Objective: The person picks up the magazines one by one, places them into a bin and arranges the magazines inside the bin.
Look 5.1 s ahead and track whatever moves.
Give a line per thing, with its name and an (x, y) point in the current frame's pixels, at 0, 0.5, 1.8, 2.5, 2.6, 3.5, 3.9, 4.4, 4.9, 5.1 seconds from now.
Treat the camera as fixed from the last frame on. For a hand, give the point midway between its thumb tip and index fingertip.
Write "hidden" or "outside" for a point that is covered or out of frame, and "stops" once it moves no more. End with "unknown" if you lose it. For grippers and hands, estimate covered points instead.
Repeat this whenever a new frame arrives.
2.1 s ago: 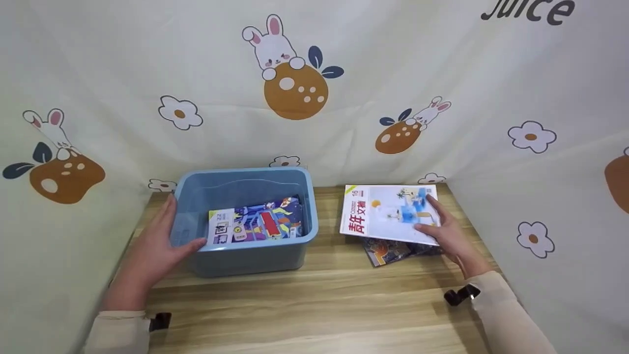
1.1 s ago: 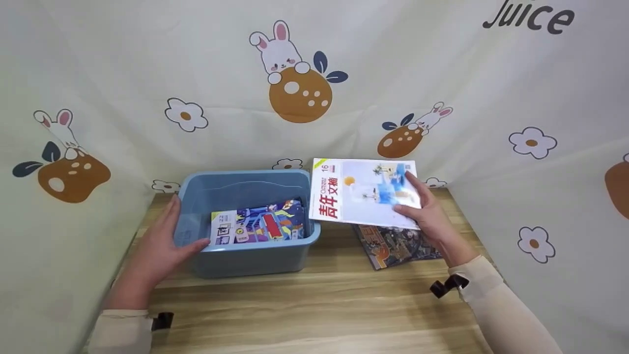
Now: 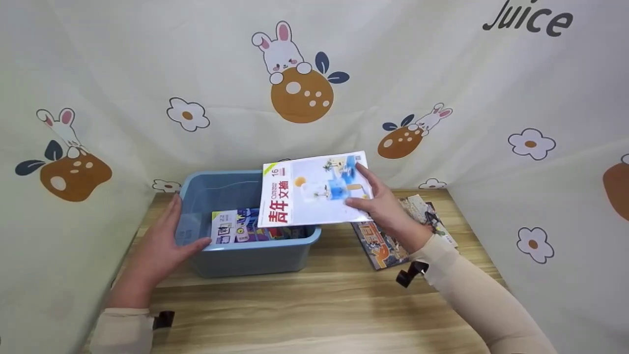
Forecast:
white magazine with red title: (316, 191) (293, 193) (253, 202) (245, 206) (245, 206) (247, 211) (246, 211) (253, 220) (258, 225) (258, 225)
right hand: (348, 185) (324, 186) (283, 191) (273, 195) (272, 195) (271, 195) (272, 195) (272, 190) (315, 189) (352, 190)

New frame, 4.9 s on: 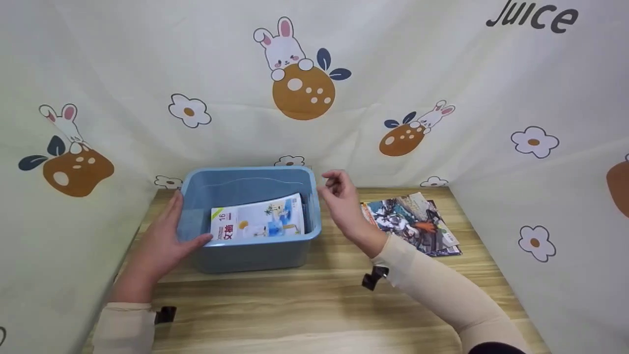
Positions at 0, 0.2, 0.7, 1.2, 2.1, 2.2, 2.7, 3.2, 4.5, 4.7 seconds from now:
colorful comic magazine with orange title: (402, 224) (402, 224) (402, 224) (400, 226) (399, 227) (399, 227) (401, 228) (400, 220) (380, 190) (369, 186)
right hand: (317, 186) (353, 188) (408, 207) (421, 225) (423, 223) (423, 222) (427, 224) (428, 216) (415, 191) (408, 186)

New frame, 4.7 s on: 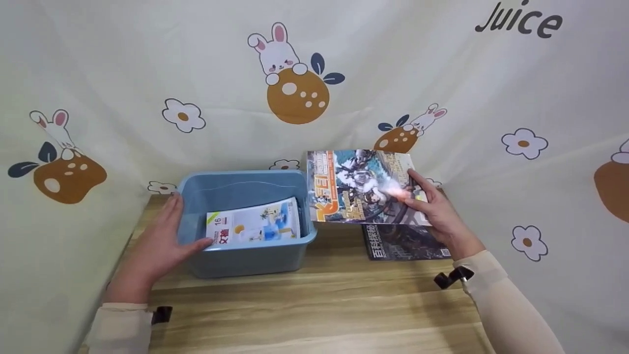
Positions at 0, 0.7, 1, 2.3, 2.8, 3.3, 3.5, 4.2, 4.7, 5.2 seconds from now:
colorful comic magazine with orange title: (364, 188) (321, 190) (302, 192) (255, 200) (249, 203) (248, 205) (248, 205) (252, 209) (255, 211) (255, 217)
right hand: (403, 188) (361, 186) (341, 188) (292, 191) (281, 192) (279, 194) (278, 195) (275, 197) (277, 193) (326, 193)

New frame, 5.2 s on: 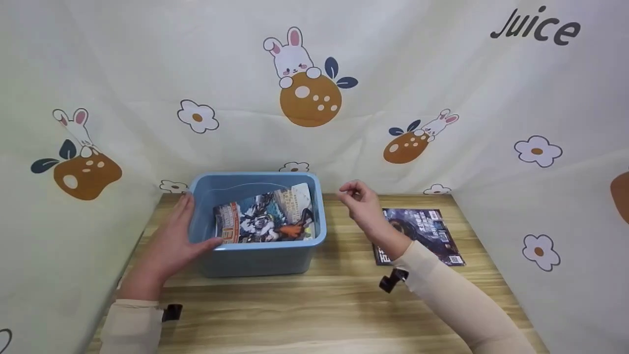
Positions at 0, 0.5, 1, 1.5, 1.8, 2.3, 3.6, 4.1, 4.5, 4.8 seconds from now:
dark science magazine with yellow corner: (419, 235) (419, 235) (419, 235) (411, 235) (411, 235) (413, 234) (398, 211) (378, 201) (348, 195) (326, 196)
right hand: (335, 196) (397, 223) (430, 233) (430, 241) (428, 242) (431, 238) (423, 215) (408, 204) (381, 197) (358, 195)

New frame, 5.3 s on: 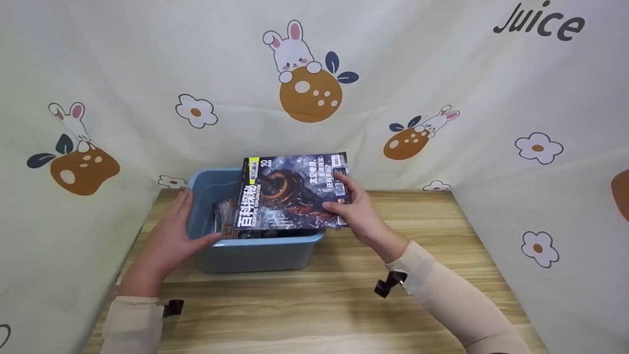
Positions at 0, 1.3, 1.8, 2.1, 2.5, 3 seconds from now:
dark science magazine with yellow corner: (294, 192) (253, 202) (252, 204) (252, 203) (252, 207) (259, 209)
right hand: (325, 191) (284, 196) (284, 198) (284, 199) (281, 200) (294, 199)

